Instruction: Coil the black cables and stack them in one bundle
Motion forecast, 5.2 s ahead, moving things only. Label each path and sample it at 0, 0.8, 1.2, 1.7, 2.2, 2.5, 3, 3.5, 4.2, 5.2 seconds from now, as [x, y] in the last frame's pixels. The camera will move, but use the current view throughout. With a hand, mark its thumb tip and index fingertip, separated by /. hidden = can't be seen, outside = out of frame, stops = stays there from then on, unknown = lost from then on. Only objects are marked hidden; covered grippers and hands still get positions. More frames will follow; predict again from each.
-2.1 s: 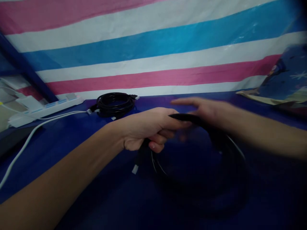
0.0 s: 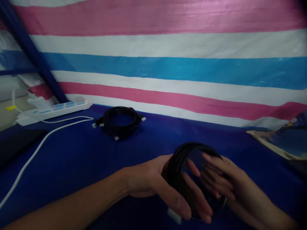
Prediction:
black HDMI cable: [196, 180] [196, 176] [197, 177] [205, 215] [200, 198] [206, 204] [212, 206] [199, 203] outside [196, 209]
left hand: [197, 211]/[198, 176] [192, 171]/[181, 158] [188, 175]/[182, 161] [205, 180]/[202, 205] [179, 173]/[189, 170] [177, 185]/[205, 159] [195, 178]/[196, 169] [206, 188]/[195, 184] unknown
right hand: [200, 153]/[226, 180] [199, 157]/[226, 191] [198, 160]/[217, 190] [196, 183]/[215, 202] [195, 171]/[196, 181] [199, 177]/[194, 179] [202, 175]/[204, 180] [203, 179]/[208, 189] unknown

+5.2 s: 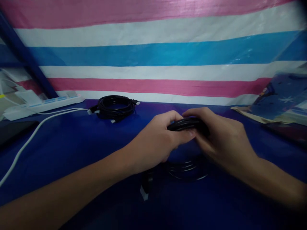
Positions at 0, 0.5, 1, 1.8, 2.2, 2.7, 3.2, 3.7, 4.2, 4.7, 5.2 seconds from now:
black HDMI cable: [187, 148] [188, 135] [211, 123] [188, 130] [206, 112] [187, 121] [206, 155] [183, 127] [190, 120] [189, 113] hidden
left hand: [199, 131]/[186, 132] [209, 130]/[217, 137] [242, 145]/[260, 151] [179, 116]/[171, 111] [189, 113]/[205, 124] [177, 114]/[155, 131] [188, 134]/[165, 138] [182, 130]/[156, 137] [177, 120]/[171, 125] [170, 131]/[173, 131] [132, 109]/[124, 113]
right hand: [191, 127]/[183, 122] [193, 115]/[189, 118] unknown

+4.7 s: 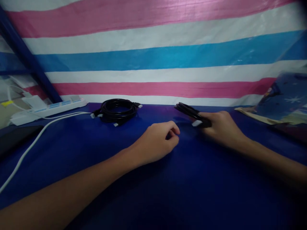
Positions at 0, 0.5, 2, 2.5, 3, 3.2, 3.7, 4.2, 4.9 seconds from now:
black HDMI cable: [193, 115] hidden [223, 113] stops
black HDMI cable: [118, 108] [119, 106] [164, 84] [171, 74] [200, 82] [249, 100] [235, 124] [133, 123] [227, 95]
left hand: [174, 134]/[178, 134] [135, 112]/[127, 116] [83, 76]/[73, 76] [77, 67]/[66, 74] [120, 72]/[116, 70] [150, 90]/[149, 78] [186, 40]/[182, 60] unknown

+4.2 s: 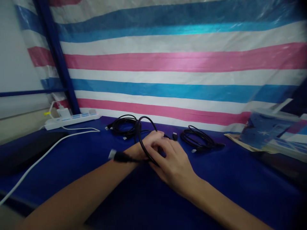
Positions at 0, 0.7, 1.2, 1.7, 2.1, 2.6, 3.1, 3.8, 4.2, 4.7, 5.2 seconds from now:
black HDMI cable: [146, 142] [185, 133] [177, 130] [171, 136] [169, 151] [165, 164] [172, 152] [161, 146] [171, 161] stops
right hand: [152, 156]/[145, 147] [213, 112]/[217, 132] [211, 112]/[216, 140] [182, 132]/[186, 136] [182, 142]/[185, 147] [177, 155]/[168, 158] [187, 143]/[185, 150] [174, 161]/[166, 156] [178, 157]/[170, 157] [188, 144]/[183, 138] [181, 155]/[175, 153]

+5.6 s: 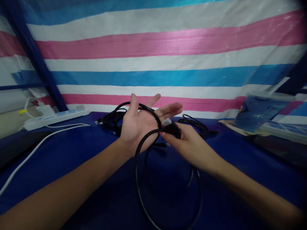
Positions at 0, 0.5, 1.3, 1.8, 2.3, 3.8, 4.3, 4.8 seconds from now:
black HDMI cable: [161, 153] [169, 140] [174, 133] [158, 120] [166, 124] [143, 102] [150, 102] [175, 111]
left hand: [139, 87]/[161, 94] [156, 96]/[163, 103] [171, 121]/[167, 111] [143, 85]/[145, 99] [161, 115]/[135, 126] [127, 85]/[119, 100] [128, 81]/[120, 99] [169, 115]/[153, 122]
right hand: [161, 131]/[157, 132] [173, 116]/[177, 121] [181, 115]/[181, 109] [187, 106]/[189, 110] [184, 110]/[179, 106] [163, 141]/[163, 129] [160, 140]/[159, 135] [205, 93]/[203, 103]

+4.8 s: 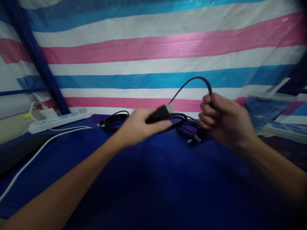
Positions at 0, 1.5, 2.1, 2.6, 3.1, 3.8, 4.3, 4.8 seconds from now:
black HDMI cable: [177, 114] [173, 115] [177, 143] [174, 141] [177, 130] [177, 135] [165, 148] [184, 126]
left hand: [171, 118]/[156, 125] [155, 96]/[140, 123] [179, 115]/[178, 154] [173, 159]/[174, 153] [179, 138]/[150, 147] [193, 156]/[163, 159] [164, 135]/[154, 142] [180, 114]/[170, 125]
right hand: [206, 96]/[205, 105] [194, 103]/[197, 101] [191, 131]/[170, 116] [183, 129]/[181, 131] [180, 128]/[185, 136] [173, 129]/[178, 134] [161, 180]/[188, 187] [191, 113]/[189, 106]

